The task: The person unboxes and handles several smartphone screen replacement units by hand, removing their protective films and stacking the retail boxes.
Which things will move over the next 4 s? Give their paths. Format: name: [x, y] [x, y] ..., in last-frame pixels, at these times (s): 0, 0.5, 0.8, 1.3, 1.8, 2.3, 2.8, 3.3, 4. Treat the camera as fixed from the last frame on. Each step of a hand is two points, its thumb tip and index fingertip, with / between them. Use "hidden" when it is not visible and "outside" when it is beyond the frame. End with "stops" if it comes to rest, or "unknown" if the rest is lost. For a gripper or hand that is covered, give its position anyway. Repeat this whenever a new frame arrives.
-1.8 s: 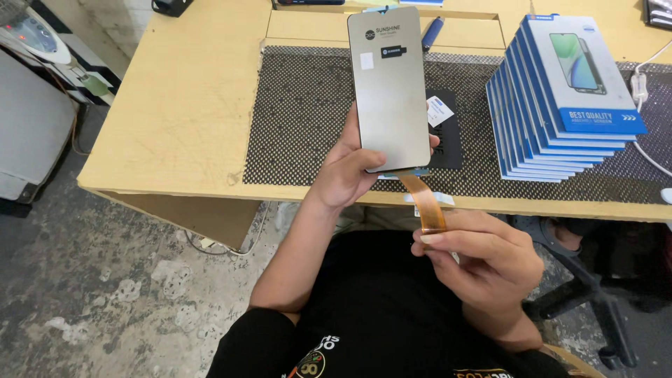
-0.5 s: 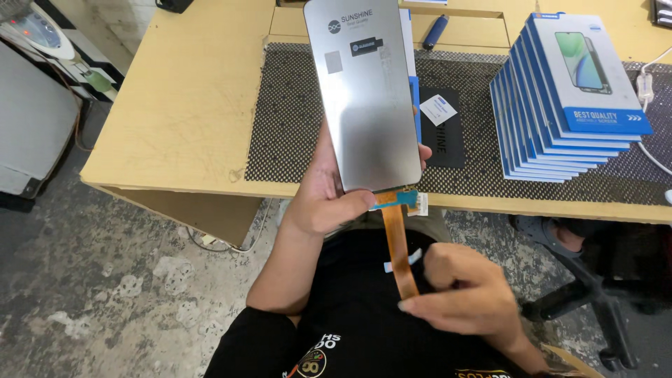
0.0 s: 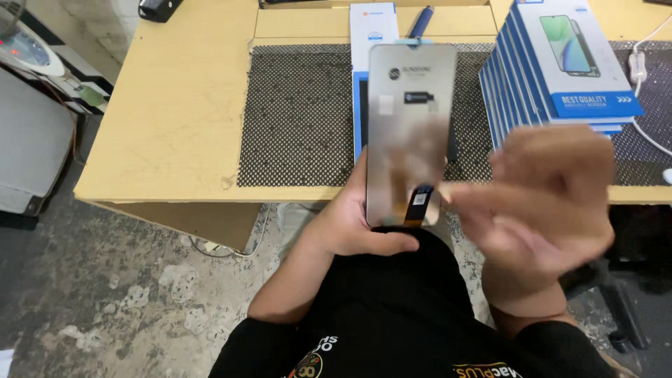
smartphone replacement screen with flex cable: [408, 136] [422, 151] [416, 154] [409, 151] [403, 139] [408, 141] [403, 139] [395, 132] [392, 137]
left hand: [416, 242]/[400, 148] [416, 244]/[410, 164] [410, 253]/[401, 163] [404, 252]/[392, 158] [403, 229]/[394, 152] [406, 226]/[397, 149] [401, 223]/[396, 153] [402, 209]/[392, 140] [404, 197]/[386, 137]
right hand: [458, 199]/[460, 204] [455, 223]/[460, 197] [416, 245]/[445, 215] [442, 242]/[456, 238] [452, 235]/[472, 230] [419, 231]/[415, 178] [421, 223]/[422, 183] [411, 235]/[445, 157] [399, 222]/[450, 155]

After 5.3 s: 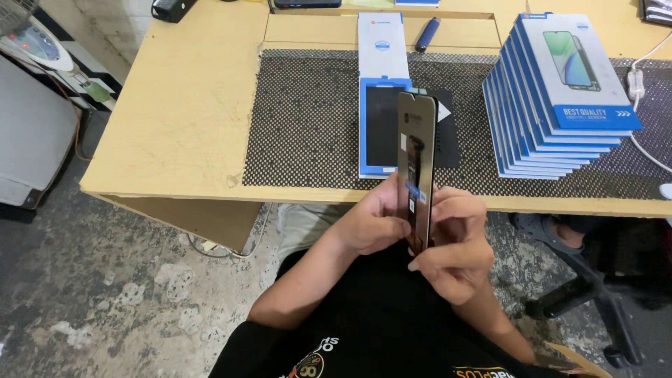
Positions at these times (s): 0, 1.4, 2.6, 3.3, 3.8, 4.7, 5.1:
smartphone replacement screen with flex cable: [417, 173] [454, 244] [448, 242] [395, 229] [396, 244] [404, 245] [403, 243]
left hand: [416, 233]/[423, 185] [433, 278]/[459, 260] [429, 275]/[449, 258] [435, 251]/[424, 227] [419, 231]/[427, 225] [421, 231]/[429, 222] [416, 233]/[426, 220]
right hand: [424, 274]/[412, 269] [466, 265]/[545, 250] [472, 270]/[519, 252] [431, 278]/[442, 275] [443, 294]/[443, 290] [472, 290]/[451, 283] [474, 293]/[454, 282]

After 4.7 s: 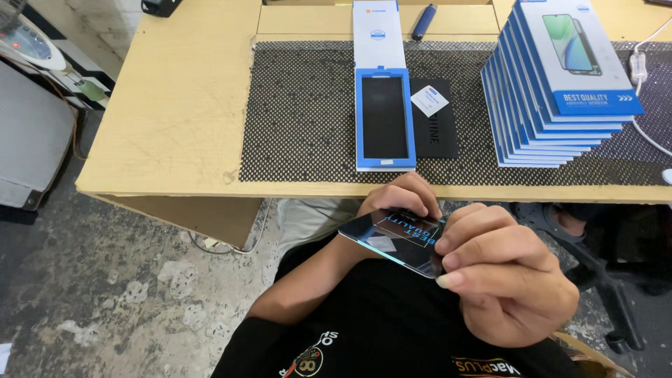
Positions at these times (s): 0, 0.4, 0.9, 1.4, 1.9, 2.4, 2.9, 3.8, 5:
smartphone replacement screen with flex cable: [399, 239] [399, 237] [405, 232] [403, 234] [407, 232] [407, 232] [411, 230] [418, 227] [418, 224]
left hand: [417, 224]/[425, 215] [411, 227]/[422, 213] [422, 209]/[410, 199] [397, 197]/[393, 190] [395, 194]/[391, 188] [397, 195]/[391, 186] [403, 206]/[395, 190] [412, 199]/[399, 187] [407, 197]/[397, 185]
right hand: [468, 284]/[447, 277] [470, 287]/[450, 276] [488, 273]/[470, 266] [463, 281]/[477, 274] [480, 277]/[482, 272] [479, 277]/[481, 272] [478, 270]/[487, 271] [495, 251]/[497, 256] [490, 239]/[488, 245]

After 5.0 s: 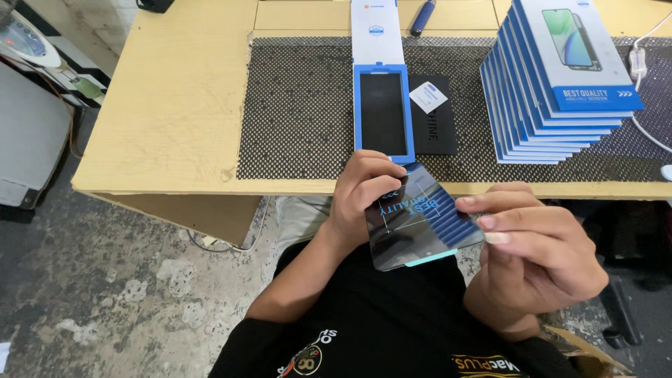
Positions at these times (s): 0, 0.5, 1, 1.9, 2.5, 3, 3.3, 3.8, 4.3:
smartphone replacement screen with flex cable: [418, 219] [423, 221] [415, 217] [435, 184] [413, 149] [413, 220] [405, 226] [432, 176] [431, 150]
left hand: [407, 193]/[397, 181] [409, 190]/[400, 182] [415, 198]/[407, 187] [420, 210]/[421, 206] [419, 200]/[413, 182] [412, 208]/[411, 169] [414, 210]/[409, 172] [432, 239]/[437, 219] [425, 241]/[424, 230]
right hand: [491, 234]/[489, 240] [512, 243]/[503, 242] [480, 254]/[496, 225] [484, 169]/[490, 167] [436, 176]/[438, 154] [424, 220]/[423, 213] [409, 225]/[409, 220] [439, 186]/[430, 177] [440, 175]/[434, 162]

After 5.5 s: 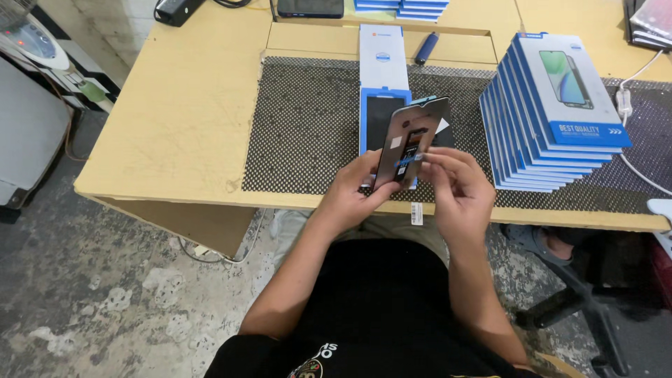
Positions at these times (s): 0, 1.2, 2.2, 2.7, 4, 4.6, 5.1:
smartphone replacement screen with flex cable: [407, 145] [403, 148] [404, 150] [375, 133] [373, 139] stops
small white barcode sticker: [417, 213] [417, 213] [417, 213] hidden [417, 210] [390, 155] [375, 145]
left hand: [399, 184]/[394, 149] [397, 185]/[393, 151] [391, 188]/[386, 146] [370, 166]/[362, 128] [382, 187]/[361, 136] [389, 192]/[370, 140] [391, 189]/[372, 140]
right hand: [434, 163]/[427, 155] [420, 160]/[417, 150] [415, 162]/[419, 159] [394, 200]/[401, 193] [434, 234]/[423, 221] [390, 161]/[402, 147] [375, 147]/[382, 138]

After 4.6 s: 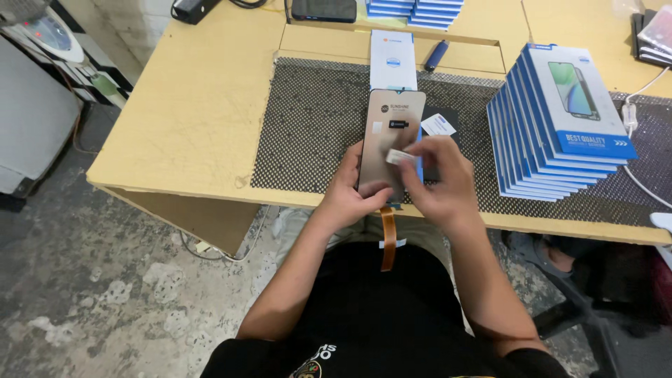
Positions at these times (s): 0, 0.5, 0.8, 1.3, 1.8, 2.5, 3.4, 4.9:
smartphone replacement screen with flex cable: [390, 145] [387, 143] [389, 144] [388, 144] [386, 142] [372, 136] [381, 142] [366, 128]
small white barcode sticker: [400, 158] [387, 147] [387, 148] [385, 146] [385, 143] [370, 135] [374, 144] [361, 133]
left hand: [397, 195]/[380, 142] [399, 191]/[382, 142] [395, 189]/[379, 141] [395, 190]/[375, 142] [401, 191]/[379, 142] [377, 169]/[359, 131] [385, 190]/[366, 135] [378, 176]/[356, 129]
right hand: [400, 164]/[412, 150] [386, 149]/[393, 140] [386, 150]/[394, 141] [395, 139]/[439, 109] [380, 147]/[434, 98] [401, 180]/[404, 199] [424, 210]/[386, 179] [407, 194]/[407, 150]

